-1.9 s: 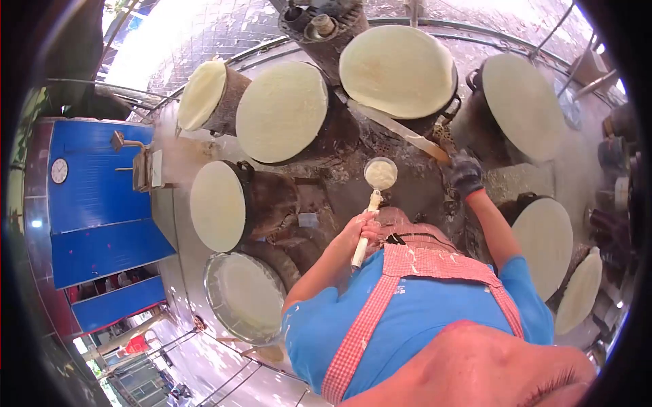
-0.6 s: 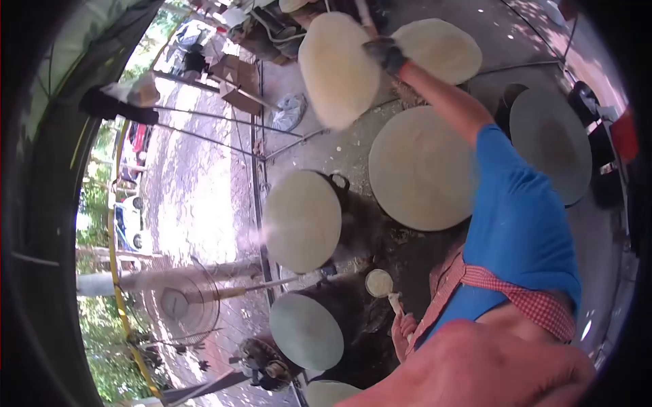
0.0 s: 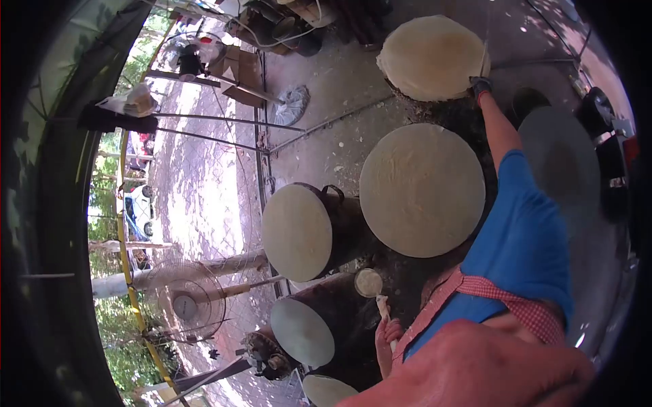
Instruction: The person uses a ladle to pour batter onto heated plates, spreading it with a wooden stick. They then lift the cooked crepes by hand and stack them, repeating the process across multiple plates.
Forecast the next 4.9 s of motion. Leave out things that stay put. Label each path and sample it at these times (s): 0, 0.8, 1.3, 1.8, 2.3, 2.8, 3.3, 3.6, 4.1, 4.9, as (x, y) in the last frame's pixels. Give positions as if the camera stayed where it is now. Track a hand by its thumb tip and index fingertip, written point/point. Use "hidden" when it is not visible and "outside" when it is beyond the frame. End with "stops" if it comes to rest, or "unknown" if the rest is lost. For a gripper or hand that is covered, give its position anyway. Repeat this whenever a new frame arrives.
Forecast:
metal ladle with wooden handle: (382, 305) outside outside outside hidden outside (560, 299) (570, 186) (571, 169) (527, 269)
long flat wooden spreading stick: (484, 53) (382, 351) outside outside hidden outside (600, 231) (605, 204) (587, 160) (563, 175)
thin round crepe: (433, 58) hidden hidden hidden hidden (451, 65) stops
left hand: (386, 317)/(387, 326) outside outside outside unknown
right hand: (469, 72)/(475, 76) (401, 317)/(400, 314) outside outside outside outside (616, 263)/(617, 252) (613, 239)/(614, 225) (594, 194)/(589, 192) (574, 206)/(573, 195)

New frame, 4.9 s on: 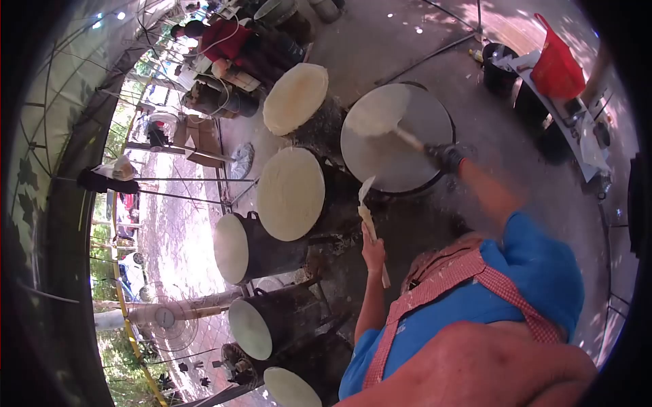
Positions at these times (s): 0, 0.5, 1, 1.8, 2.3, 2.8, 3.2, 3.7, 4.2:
metal ladle with wooden handle: (367, 219) (371, 235) (386, 269) (397, 287) (405, 292) (389, 301) (380, 317) (387, 318) (409, 279)
long flat wooden spreading stick: (402, 134) (404, 133) (379, 107) (392, 134) (389, 135) (471, 138) (437, 181) (440, 144) (427, 180)
left hand: (381, 240)/(363, 222) (392, 251)/(370, 240) (405, 274)/(385, 270) (416, 288)/(398, 287) (421, 292)/(404, 292) (404, 309)/(393, 301) (387, 336)/(386, 328) (398, 337)/(402, 336) (415, 298)/(417, 306)
right hand: (431, 153)/(427, 145) (444, 135)/(436, 131) (427, 109)/(418, 109) (426, 113)/(421, 115) (431, 110)/(425, 112) (508, 170)/(500, 165) (466, 214)/(466, 209) (459, 180)/(458, 172) (470, 181)/(466, 174)

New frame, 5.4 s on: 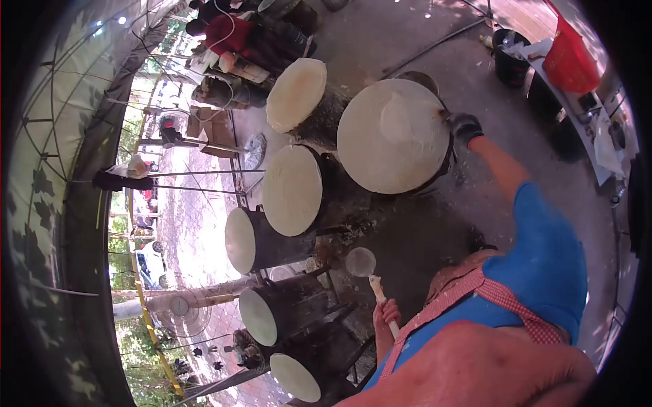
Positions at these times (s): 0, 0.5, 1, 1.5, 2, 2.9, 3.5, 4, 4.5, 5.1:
metal ladle with wooden handle: (378, 291) (369, 215) (376, 238) (329, 308) (353, 371) (349, 376) (356, 384) (351, 394) (342, 402) outside
long flat wooden spreading stick: (423, 112) (444, 130) (392, 186) (348, 220) (305, 335) (320, 386) (282, 406) (230, 395) (247, 401) (263, 406)
thin round crepe: (295, 376) (295, 376) (295, 376) (295, 376) (295, 376) (293, 379) (285, 387) (254, 390) (275, 406) outside
left hand: (379, 300)/(381, 303) (377, 218)/(378, 224) (382, 245)/(381, 247) (334, 313)/(336, 312) (361, 372)/(359, 369) (352, 373)/(352, 372) (358, 382)/(361, 380) (352, 392)/(355, 389) unknown
right hand: (449, 124)/(446, 116) (477, 151)/(474, 142) (453, 213)/(449, 202) (386, 226)/(383, 223) (318, 312)/(319, 307) (300, 362)/(298, 366) (267, 385)/(267, 384) (228, 389)/(227, 387) unknown

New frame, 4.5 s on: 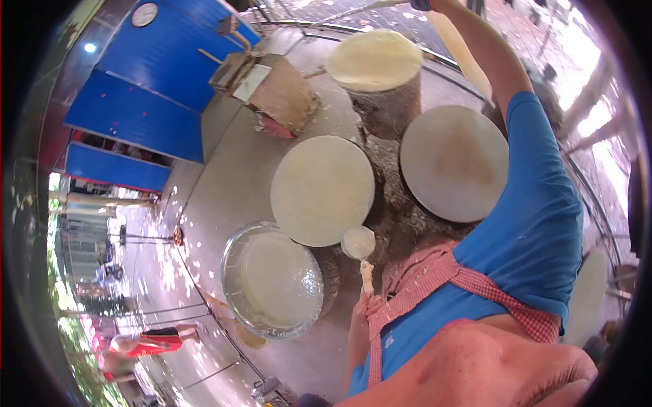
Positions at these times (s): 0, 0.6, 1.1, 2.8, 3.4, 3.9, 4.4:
metal ladle with wooden handle: (367, 281) (362, 266) (352, 272) (201, 342) (428, 312) (567, 219) (578, 177)
long flat wooden spreading stick: (472, 34) (435, 31) (416, 41) (231, 294) (457, 308) (578, 263) (583, 244)
thin round crepe: (432, 67) (377, 60) stops

